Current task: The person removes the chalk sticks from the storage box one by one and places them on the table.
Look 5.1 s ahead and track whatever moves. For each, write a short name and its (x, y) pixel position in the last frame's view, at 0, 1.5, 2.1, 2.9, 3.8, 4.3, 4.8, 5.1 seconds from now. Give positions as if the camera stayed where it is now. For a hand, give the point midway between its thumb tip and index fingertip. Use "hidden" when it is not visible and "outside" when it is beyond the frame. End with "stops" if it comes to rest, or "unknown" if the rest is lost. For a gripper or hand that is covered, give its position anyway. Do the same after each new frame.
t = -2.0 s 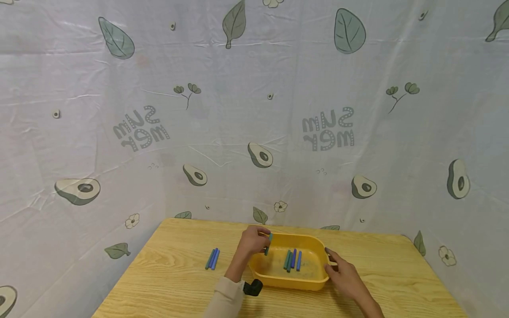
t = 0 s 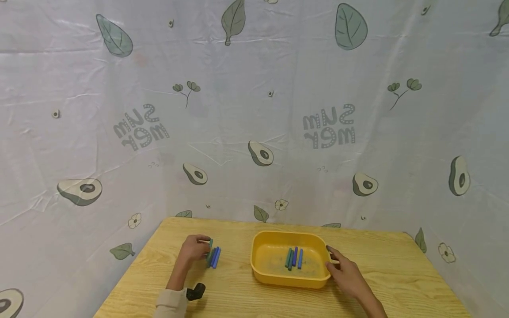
left hand: (215, 244) (212, 250) (223, 239) (260, 228) (281, 232) (290, 239) (295, 246) (296, 250)

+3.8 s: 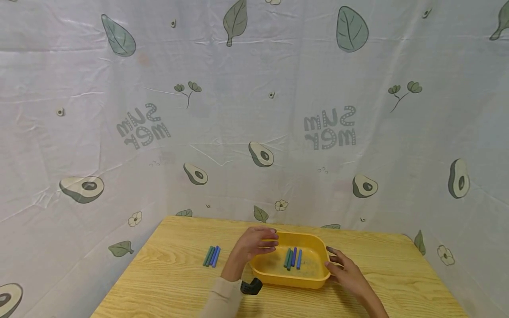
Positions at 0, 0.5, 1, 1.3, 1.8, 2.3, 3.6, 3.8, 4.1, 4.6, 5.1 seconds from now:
green chalk stick: (287, 258) (287, 258) (287, 258) (287, 258) (287, 259) (286, 260) (282, 250) (278, 244) (269, 239) (254, 236) (241, 235)
left hand: (280, 232) (289, 239) (294, 246) (295, 250) (293, 253) (293, 256) (288, 245) (285, 240) (276, 235) (261, 231) (247, 232)

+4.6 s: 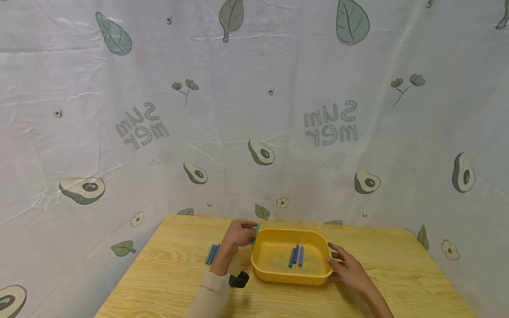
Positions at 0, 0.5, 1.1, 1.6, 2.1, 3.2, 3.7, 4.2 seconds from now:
green chalk stick: (255, 234) (242, 234) (222, 237) (209, 246) (206, 251) (208, 254) stops
left hand: (262, 230) (248, 230) (228, 233) (215, 240) (211, 246) (212, 247) (212, 240) (223, 232)

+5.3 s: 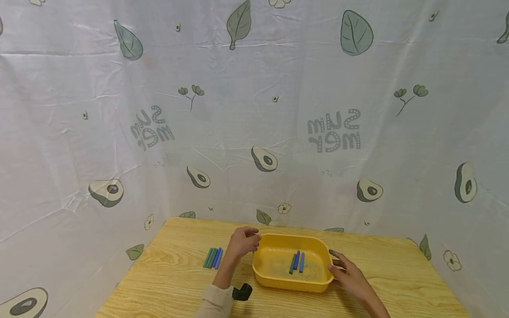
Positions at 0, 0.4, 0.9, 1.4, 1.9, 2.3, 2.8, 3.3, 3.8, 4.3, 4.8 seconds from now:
dark green chalk stick: (293, 264) (293, 264) (293, 264) (293, 264) (293, 264) (291, 268) (293, 266) (294, 262) (295, 260) (291, 256) (281, 249)
left hand: (265, 234) (277, 238) (289, 246) (298, 252) (302, 257) (302, 261) (302, 264) (300, 261) (299, 259) (297, 254) (287, 248)

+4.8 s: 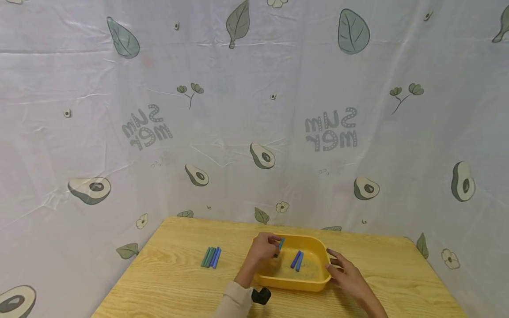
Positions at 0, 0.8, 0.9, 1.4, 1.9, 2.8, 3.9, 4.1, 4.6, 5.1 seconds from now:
dark green chalk stick: (279, 247) (263, 240) (261, 240) (248, 240) (228, 243) (204, 252) (202, 257) stops
left hand: (286, 247) (269, 240) (267, 240) (253, 240) (232, 243) (209, 250) (208, 251) (210, 250) (217, 243) (234, 239)

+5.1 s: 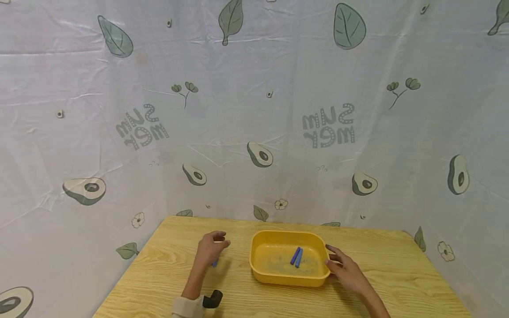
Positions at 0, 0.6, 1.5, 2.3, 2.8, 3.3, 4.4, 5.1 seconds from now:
dark blue chalk stick: (294, 255) (294, 255) (294, 255) (294, 255) (296, 256) (296, 256) (286, 252) (270, 243)
left hand: (233, 238) (255, 235) (283, 236) (300, 246) (303, 250) (301, 251) (293, 248) (279, 239)

